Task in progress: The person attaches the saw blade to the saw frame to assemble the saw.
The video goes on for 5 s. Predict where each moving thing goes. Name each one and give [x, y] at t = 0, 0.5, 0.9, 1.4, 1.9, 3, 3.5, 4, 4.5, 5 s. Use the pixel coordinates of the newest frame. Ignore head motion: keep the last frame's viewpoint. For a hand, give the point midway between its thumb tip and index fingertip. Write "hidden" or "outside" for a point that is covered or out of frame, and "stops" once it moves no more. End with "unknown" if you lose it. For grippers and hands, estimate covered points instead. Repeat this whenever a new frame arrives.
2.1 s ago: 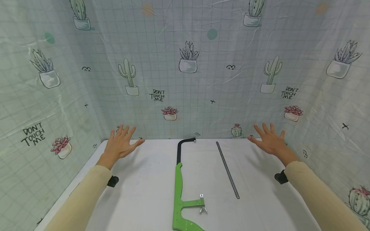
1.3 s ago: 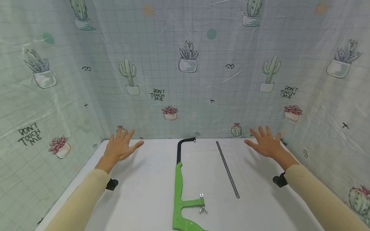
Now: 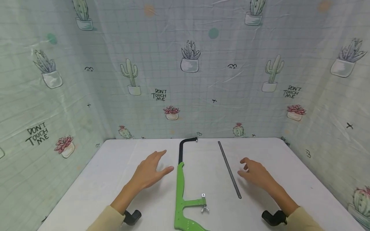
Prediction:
gray metal saw blade: [230, 170] [230, 170] [230, 170] [230, 170] [229, 169] [228, 169] [223, 168] [213, 167] [207, 166] [206, 166]
left hand: [167, 160] [184, 176] [194, 192] [196, 210] [191, 206] stops
right hand: [239, 168] [235, 176] [233, 179] [234, 181] [233, 180] [230, 179] [226, 176] [217, 176] [211, 176] [210, 177]

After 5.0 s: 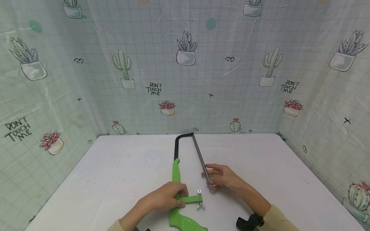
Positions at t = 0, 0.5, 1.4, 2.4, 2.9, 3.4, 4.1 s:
right hand: [206, 174] [206, 174] [202, 183] [201, 182] [199, 183] [199, 183] [204, 192]

